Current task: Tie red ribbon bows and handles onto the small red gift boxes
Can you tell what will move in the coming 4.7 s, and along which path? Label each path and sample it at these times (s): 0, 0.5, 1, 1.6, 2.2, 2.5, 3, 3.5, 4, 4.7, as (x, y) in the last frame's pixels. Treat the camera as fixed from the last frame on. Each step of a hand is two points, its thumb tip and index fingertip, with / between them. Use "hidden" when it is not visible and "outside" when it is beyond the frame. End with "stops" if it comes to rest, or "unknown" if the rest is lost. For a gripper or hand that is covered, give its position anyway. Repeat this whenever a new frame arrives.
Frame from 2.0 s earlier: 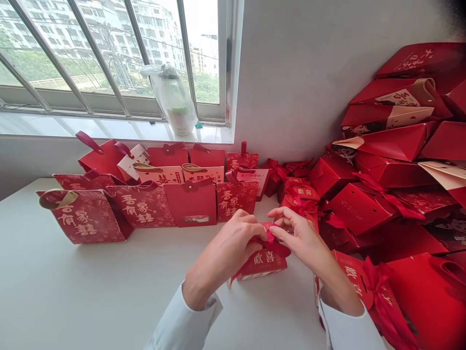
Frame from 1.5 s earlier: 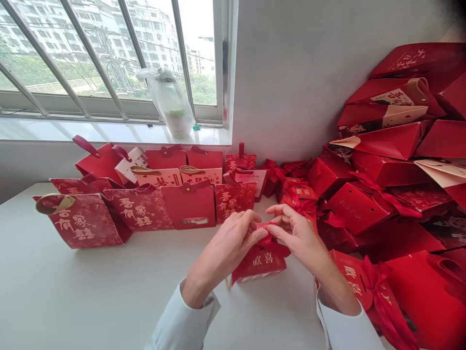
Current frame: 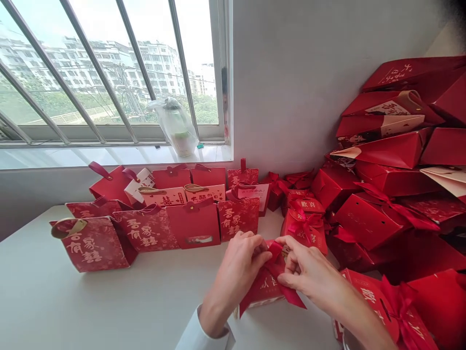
small red gift box with gold rope handles: (267, 279) (264, 276) (267, 277) (264, 278) outside outside (279, 345) (266, 328) (258, 329) (265, 311)
left hand: (268, 249)/(265, 259) (252, 243)/(243, 255) (248, 243)/(248, 244) (250, 283)/(244, 264) (209, 317)/(221, 263) unknown
right hand: (285, 276)/(271, 249) (271, 246)/(273, 239) (284, 242)/(277, 238) (289, 272)/(277, 253) (333, 278)/(324, 237) (309, 280)/(303, 229) (271, 274)/(268, 232) (276, 271)/(271, 237) (287, 270)/(281, 239) (311, 261)/(299, 245)

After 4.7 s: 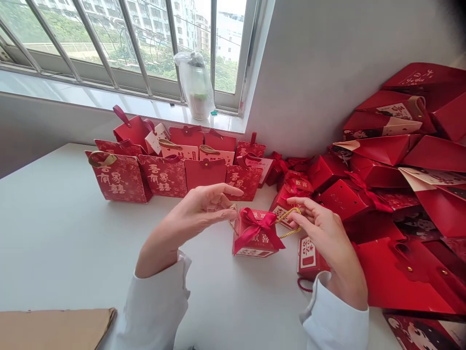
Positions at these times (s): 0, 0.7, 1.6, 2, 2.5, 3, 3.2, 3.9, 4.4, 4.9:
small red gift box with gold rope handles: (256, 232) (255, 233) (261, 241) (277, 232) (310, 243) (309, 257) (308, 257) (297, 240) (269, 221) (259, 226)
left hand: (243, 210)/(244, 198) (230, 206)/(230, 201) (259, 229)/(285, 209) (266, 247)/(267, 184) (304, 288)/(301, 192) (306, 291)/(311, 228) (306, 291)/(313, 240) (291, 264)/(304, 215) (261, 223)/(264, 188) (251, 210)/(254, 189)
right hand: (292, 212)/(286, 203) (293, 212)/(289, 203) (262, 220)/(263, 194) (304, 209)/(311, 179) (357, 214)/(368, 184) (366, 210)/(383, 184) (359, 210)/(377, 183) (341, 210)/(357, 184) (286, 196)/(294, 182) (286, 209)/(282, 202)

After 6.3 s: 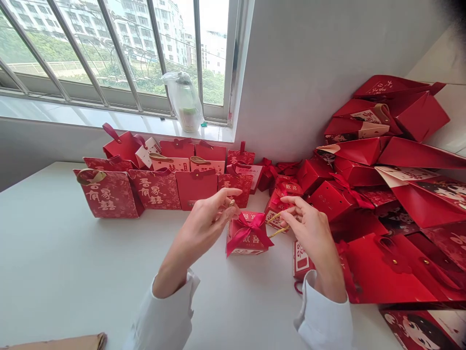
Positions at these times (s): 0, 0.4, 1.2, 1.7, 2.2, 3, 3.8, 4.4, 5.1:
left hand: (236, 207)/(242, 197) (225, 215)/(225, 218) (219, 218)/(219, 222) (226, 214)/(230, 218) (242, 215)/(246, 224) (249, 219)/(250, 233) (248, 218)/(247, 233) (209, 211)/(226, 199) (211, 222)/(208, 218)
right hand: (283, 212)/(279, 203) (276, 212)/(270, 208) (266, 214)/(261, 217) (262, 216)/(257, 219) (261, 214)/(256, 218) (263, 216)/(259, 219) (264, 213)/(258, 215) (272, 214)/(264, 212) (268, 229)/(264, 211)

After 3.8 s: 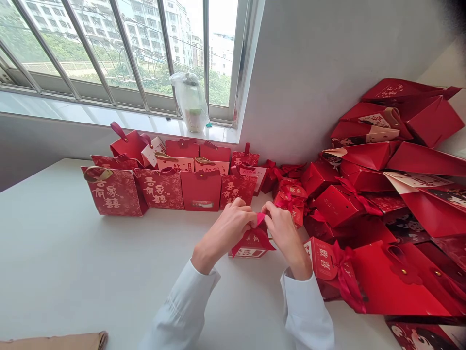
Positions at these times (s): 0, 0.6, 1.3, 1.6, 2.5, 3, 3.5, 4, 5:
small red gift box with gold rope handles: (250, 239) (250, 236) (247, 241) (249, 267) outside outside outside hidden outside
left hand: (252, 221)/(251, 235) (212, 212)/(230, 200) (215, 223)/(211, 219) (239, 231)/(231, 211) outside/(243, 288) outside/(256, 286) outside/(284, 292) unknown
right hand: (267, 215)/(261, 217) (276, 217)/(267, 214) (272, 231)/(268, 213) (293, 232)/(288, 210) (275, 328)/(259, 268) outside/(297, 299) (301, 331)/(291, 293) outside outside

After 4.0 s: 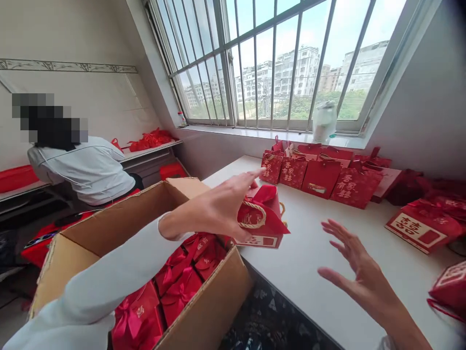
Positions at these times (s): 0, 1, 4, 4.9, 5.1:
small red gift box with gold rope handles: (259, 219) (318, 247) hidden hidden hidden
small red gift box with red cord handles: (451, 290) (451, 290) (451, 290) (394, 239) (384, 231)
left hand: (257, 240)/(270, 174) (271, 216)/(262, 214) (332, 136)/(328, 137) (419, 220)/(430, 218) (369, 201)/(376, 202)
right hand: (319, 263)/(328, 222) (317, 270)/(345, 224) (304, 242)/(301, 229) unknown

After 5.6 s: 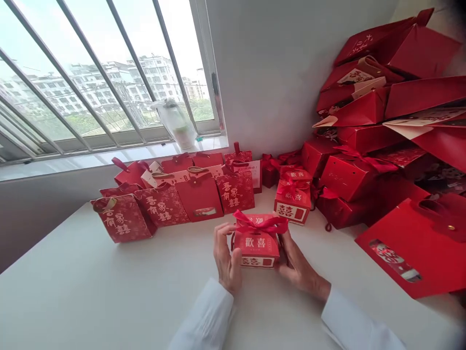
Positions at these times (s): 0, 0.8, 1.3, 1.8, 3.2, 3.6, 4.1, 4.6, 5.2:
small red gift box with red cord handles: (257, 241) (283, 292) (291, 290) (292, 297) (277, 301) (276, 303) (280, 304) (276, 306) (275, 301)
left hand: (235, 247)/(237, 232) (250, 249)/(258, 267) (290, 246)/(286, 252) (290, 263)/(305, 266) (269, 260)/(270, 246) (263, 255)/(250, 260) (271, 245)/(251, 251) (275, 240)/(260, 252) (275, 242)/(251, 250)
right hand: (272, 261)/(268, 220) (304, 242)/(305, 250) (313, 249)/(312, 252) (310, 241)/(311, 243) (306, 277)/(306, 289) (310, 273)/(308, 286) (315, 278)/(321, 289) (293, 269)/(297, 269) (309, 266)/(298, 274)

